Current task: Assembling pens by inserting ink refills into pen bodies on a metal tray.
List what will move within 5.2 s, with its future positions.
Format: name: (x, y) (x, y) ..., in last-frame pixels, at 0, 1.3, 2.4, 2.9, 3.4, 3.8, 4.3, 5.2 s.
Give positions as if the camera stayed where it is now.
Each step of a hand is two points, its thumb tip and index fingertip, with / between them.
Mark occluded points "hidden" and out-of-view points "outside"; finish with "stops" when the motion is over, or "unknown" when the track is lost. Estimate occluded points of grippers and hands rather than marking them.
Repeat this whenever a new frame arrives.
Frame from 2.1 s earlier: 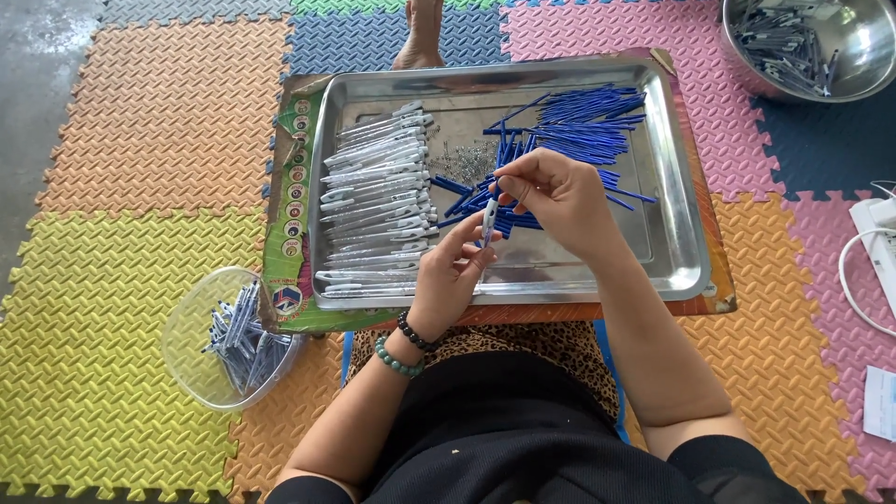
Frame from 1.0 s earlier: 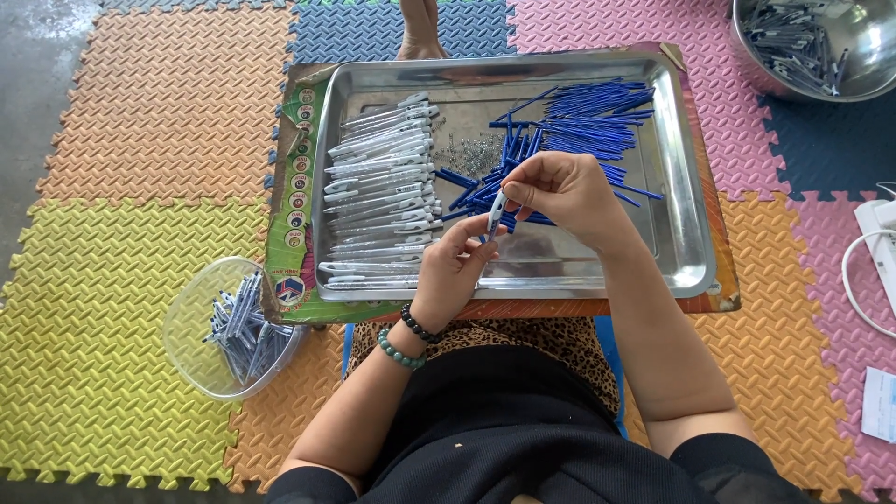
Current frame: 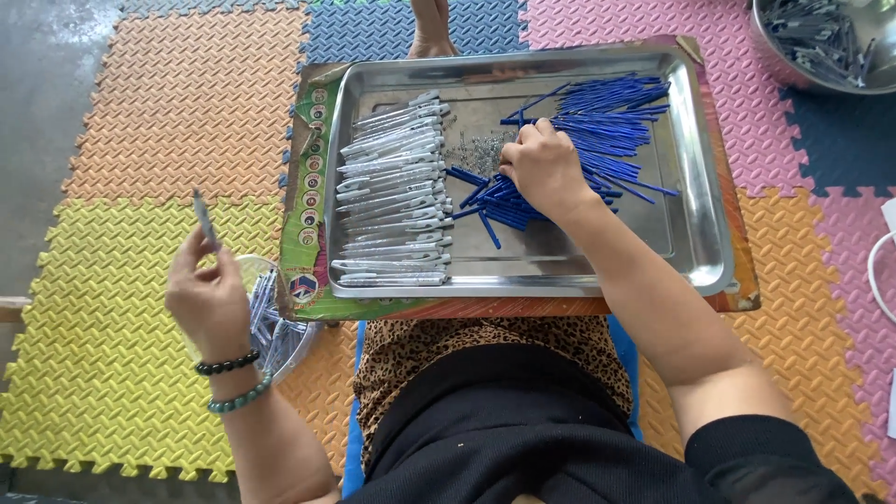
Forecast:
clear white pen body: hidden (429, 212) (489, 207) (486, 212) (500, 216) (509, 221) (498, 217) (493, 214)
thin blue ink refill: (647, 186) (647, 186) (647, 186) (619, 180) (551, 185) (540, 194) hidden hidden
left hand: (229, 251)/(207, 227) (432, 224)/(436, 209) (494, 221)/(487, 192) (491, 231)/(481, 194) (502, 240)/(492, 204) (507, 244)/(502, 208) (502, 240)/(493, 203) (498, 236)/(486, 200)
right hand: (501, 166)/(509, 160) (521, 148)/(513, 124) (518, 180)/(495, 169) (644, 181)/(648, 179) (592, 168)/(582, 169) (571, 167)/(563, 165) (526, 162)/(514, 151) (536, 179)/(530, 176)

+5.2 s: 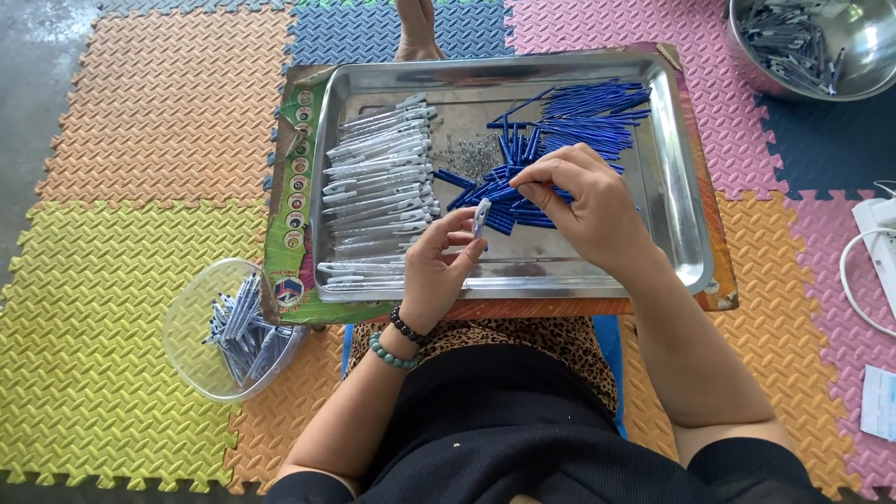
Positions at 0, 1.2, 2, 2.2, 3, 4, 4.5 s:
clear white pen body: (480, 220) (482, 221) (481, 221) (481, 221) (482, 222) (483, 227) (340, 192)
left hand: (485, 242)/(472, 206) (487, 244)/(477, 215) (484, 244)/(476, 215) (484, 243)/(476, 215) (486, 245)/(478, 218) (486, 246)/(479, 221) (374, 216)/(347, 189)
right hand: (522, 186)/(516, 183) (502, 178)/(496, 171) (493, 196)/(489, 194) (493, 197)/(492, 196) (489, 202)/(490, 195) (480, 202)/(504, 210) (470, 170)/(476, 160)

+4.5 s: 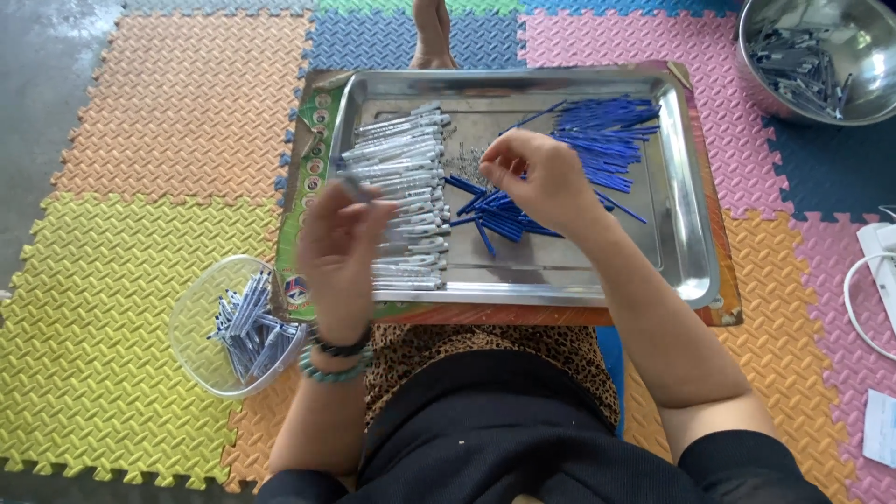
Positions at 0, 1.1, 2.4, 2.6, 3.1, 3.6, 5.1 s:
clear white pen body: hidden (422, 231) (498, 246) (499, 245) (495, 233) (505, 233) (511, 236)
thin blue ink refill: (619, 207) (619, 207) (619, 207) (619, 207) (619, 207) (619, 207) (581, 203)
left hand: (387, 214)/(362, 187) (405, 243)/(417, 229) (506, 236)/(492, 217) (508, 237)/(496, 216) (500, 257)/(503, 229) (508, 261)/(509, 232) (510, 264)/(508, 246)
right hand: (482, 172)/(488, 162) (512, 154)/(512, 149) (492, 215)/(496, 207) (503, 221)/(501, 212) (521, 226)/(508, 211) (525, 223)/(518, 207) (619, 179)/(617, 149)

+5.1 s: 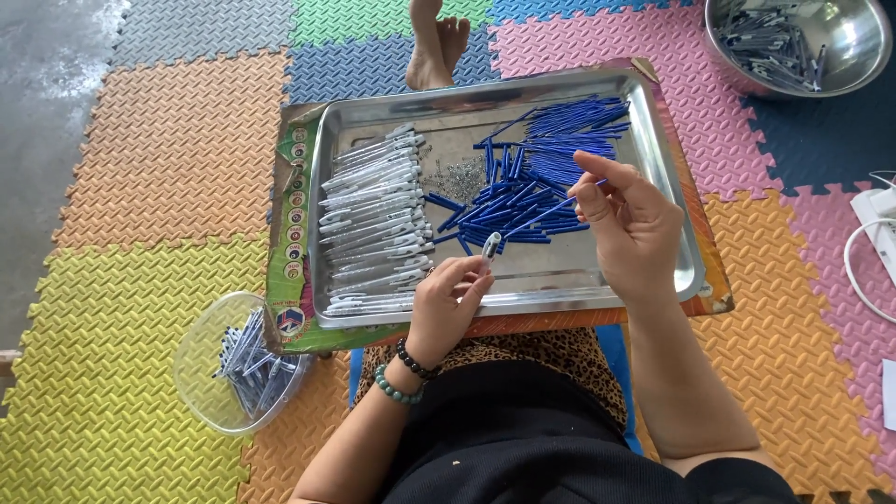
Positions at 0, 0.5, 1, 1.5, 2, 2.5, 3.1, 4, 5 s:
thin blue ink refill: (549, 213) (523, 208) hidden hidden hidden hidden hidden hidden hidden
short blue pen plunger: hidden hidden hidden (508, 217) (502, 218) (489, 214) hidden hidden hidden
left hand: (492, 276)/(488, 259) (493, 278)/(489, 259) (490, 275)/(485, 250) (489, 273)/(480, 245) (491, 278)/(483, 250) (490, 275)/(477, 247) (490, 275)/(477, 246) (489, 275)/(478, 249) (250, 294)/(234, 277)
right hand: (582, 187)/(578, 158) (532, 186)/(542, 148) (553, 202)/(551, 195) (525, 220)/(522, 214) (501, 217)/(494, 197) (498, 203)/(491, 198) (489, 221)/(485, 219) (491, 222)/(483, 219) (476, 186)/(476, 183)

